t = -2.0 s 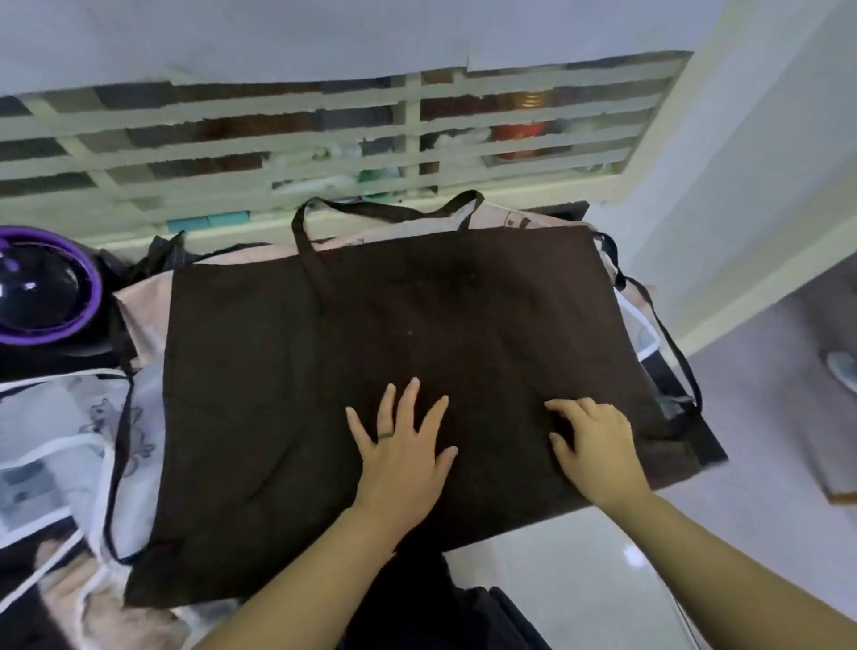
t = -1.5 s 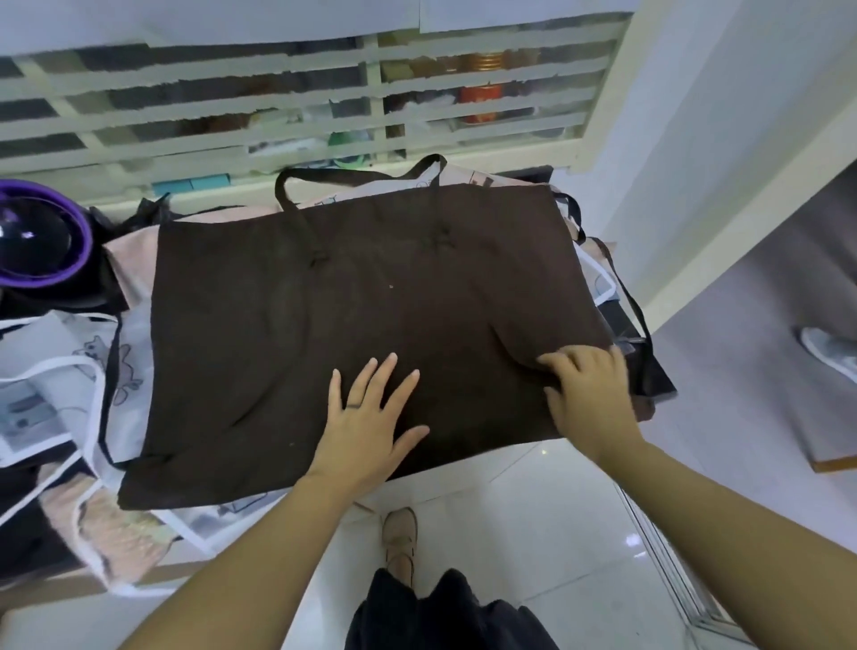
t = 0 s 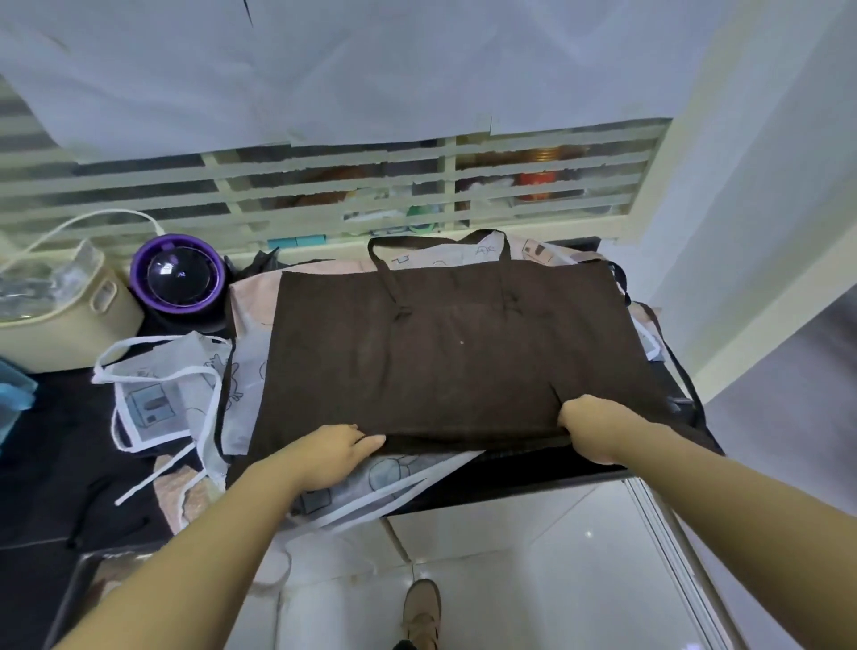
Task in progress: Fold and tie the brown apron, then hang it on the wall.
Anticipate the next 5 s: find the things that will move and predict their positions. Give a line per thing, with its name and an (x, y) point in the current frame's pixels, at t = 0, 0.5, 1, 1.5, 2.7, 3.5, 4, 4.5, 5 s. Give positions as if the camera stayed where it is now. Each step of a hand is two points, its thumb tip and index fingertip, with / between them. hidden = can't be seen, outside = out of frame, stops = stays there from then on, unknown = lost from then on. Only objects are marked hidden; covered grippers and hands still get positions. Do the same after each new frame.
brown apron: (455, 355) (476, 433) (468, 422) (460, 418) (467, 421) (466, 415) (460, 402) (458, 403) (472, 398)
left hand: (384, 433)/(378, 446) (376, 394)/(345, 424) (379, 366)/(365, 370) (377, 355)/(363, 367) (456, 410)/(461, 384) (396, 492)/(420, 444) (376, 424)/(406, 419) (313, 387)/(319, 391) (406, 409)/(430, 379)
right hand: (582, 426)/(571, 433) (618, 406)/(604, 406) (572, 371)/(572, 374) (581, 355)/(588, 369) (519, 396)/(528, 372) (517, 495)/(500, 459) (508, 450)/(487, 410) (537, 394)/(533, 389) (525, 373)/(530, 378)

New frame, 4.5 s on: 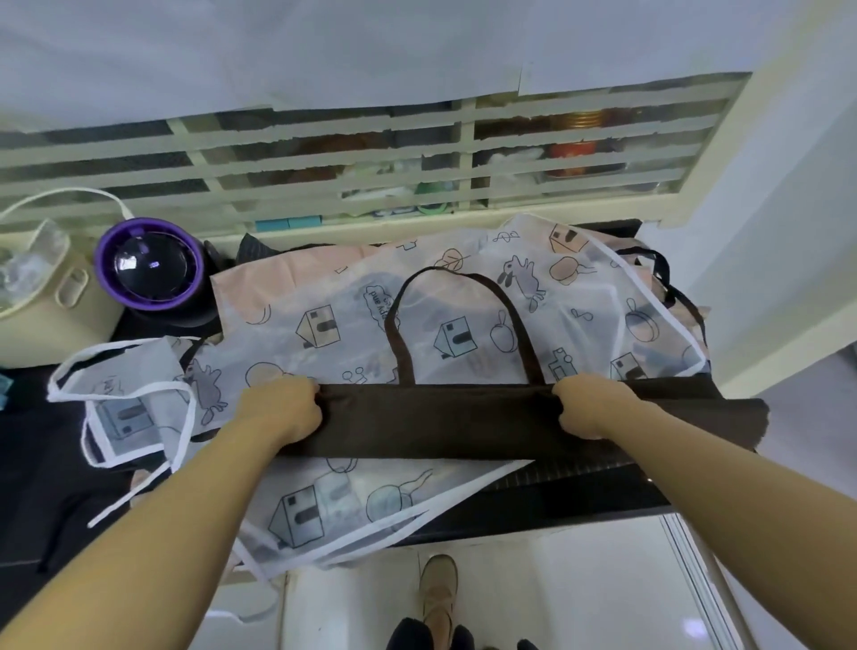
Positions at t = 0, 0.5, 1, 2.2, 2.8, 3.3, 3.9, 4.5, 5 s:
brown apron: (469, 421) (484, 415) (489, 415) (485, 422) (478, 416) (472, 404) (487, 404) (480, 403) (482, 398)
left hand: (304, 400)/(312, 402) (409, 426)/(437, 393) (471, 403)/(475, 388) (456, 408)/(474, 396) (379, 456)/(399, 421) (315, 379)/(309, 386) (474, 437)/(477, 405) (470, 425)/(475, 395) (450, 431)/(476, 397)
right hand: (560, 413)/(555, 404) (547, 388)/(552, 393) (567, 375)/(596, 391) (526, 425)/(522, 398) (554, 448)/(533, 428) (553, 400)/(556, 404) (531, 385)/(550, 385) (595, 349)/(621, 369) (505, 420)/(492, 388)

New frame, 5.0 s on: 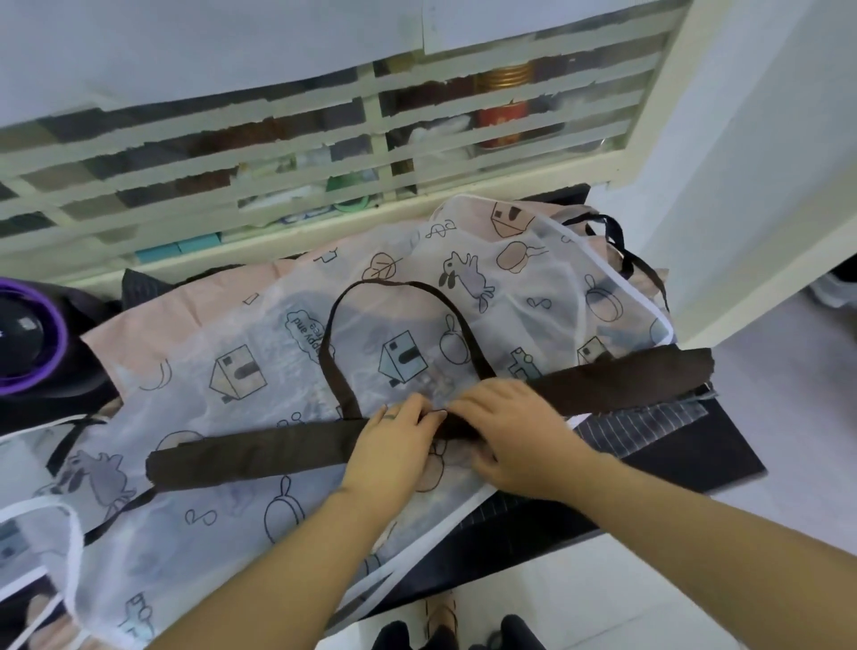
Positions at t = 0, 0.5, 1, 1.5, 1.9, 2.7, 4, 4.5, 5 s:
brown apron: (442, 422) (433, 305) (249, 6) hidden outside outside outside outside outside
left hand: (413, 463)/(436, 420) (389, 272)/(426, 258) unknown
right hand: (470, 449)/(451, 412) (471, 271)/(477, 293) unknown

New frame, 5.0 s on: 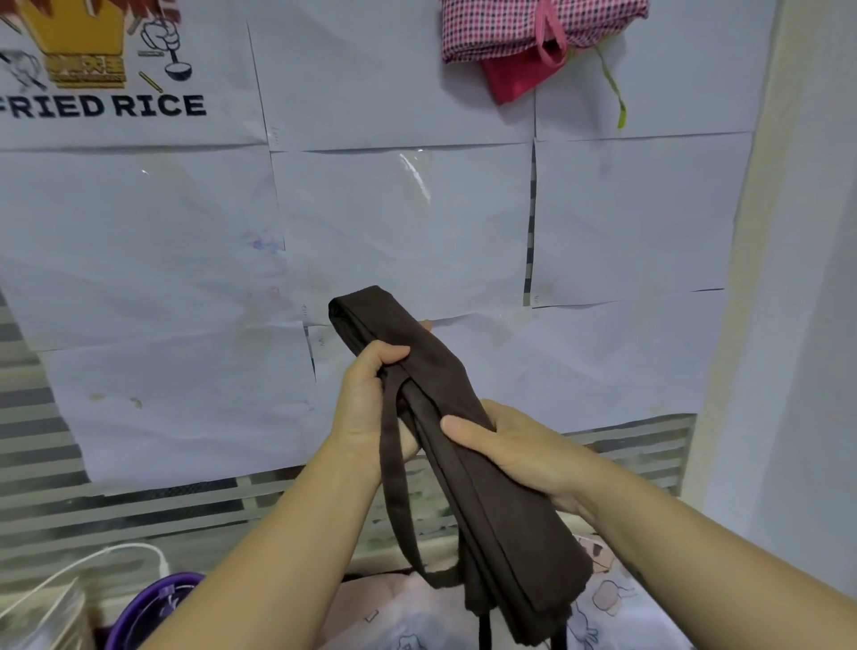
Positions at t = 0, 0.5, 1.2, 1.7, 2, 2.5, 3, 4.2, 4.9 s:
brown apron: (462, 456) (518, 505) (502, 515) (483, 501) (522, 533) (486, 438) (473, 411) (464, 445) (448, 425)
left hand: (418, 347)/(438, 329) (428, 378)/(452, 444) (451, 401)/(472, 409) (424, 350)/(444, 369) (478, 369)/(499, 397) (415, 325)/(434, 342) (426, 335)/(462, 367) (394, 357)/(402, 366) (389, 337)/(419, 346)
right hand: (437, 420)/(431, 433) (479, 474)/(477, 483) (475, 555)/(465, 482) (470, 556)/(454, 476) (532, 457)/(483, 438) (564, 424)/(524, 372) (465, 449)/(482, 411) (479, 474)/(479, 482) (506, 488)/(512, 482)

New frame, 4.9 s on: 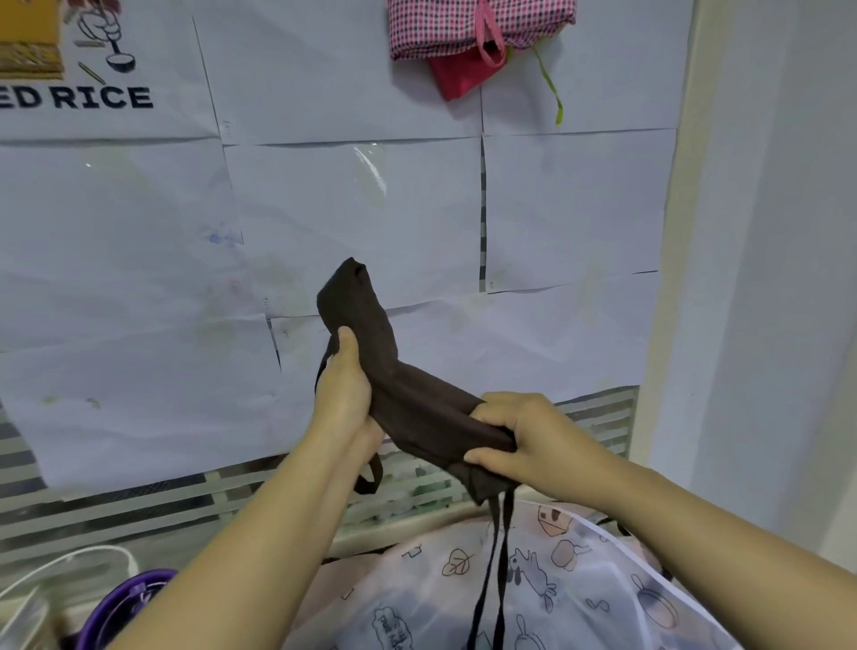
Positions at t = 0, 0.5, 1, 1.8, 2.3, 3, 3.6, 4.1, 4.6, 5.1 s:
brown apron: (408, 402) (433, 419) (449, 427) (446, 425) (460, 431) (423, 385) (403, 394) (409, 399) (439, 418) (475, 404)
left hand: (349, 323)/(380, 331) (432, 409)/(437, 437) (430, 397)/(451, 425) (455, 397)/(437, 359) (474, 404)/(479, 376) (406, 324)/(369, 291) (389, 332)/(379, 306) (394, 345)/(400, 335) (421, 358)/(417, 343) (424, 391)/(431, 375)
right hand: (462, 455)/(467, 449) (484, 403)/(467, 398) (478, 387)/(484, 383) (525, 338)/(533, 370) (422, 325)/(447, 348) (467, 353)/(462, 311) (451, 401)/(428, 423) (455, 399)/(452, 407) (432, 393)/(409, 407) (461, 390)/(445, 387)

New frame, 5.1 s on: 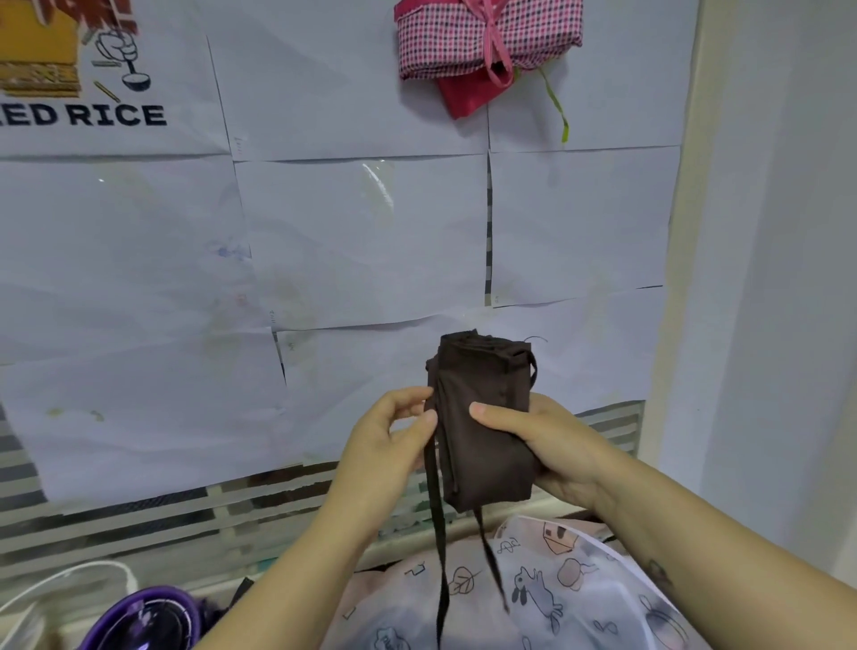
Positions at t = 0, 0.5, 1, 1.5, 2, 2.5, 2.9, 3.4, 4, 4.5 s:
brown apron: (482, 422) (484, 419) (470, 419) (481, 513) outside outside outside outside outside outside
left hand: (431, 408)/(438, 392) (440, 445)/(445, 446) (452, 443)/(470, 429) (444, 543)/(441, 569) outside outside outside outside outside outside
right hand: (468, 408)/(452, 404) (476, 406)/(451, 405) (453, 410)/(430, 421) (464, 506)/(457, 501) outside outside outside outside outside outside

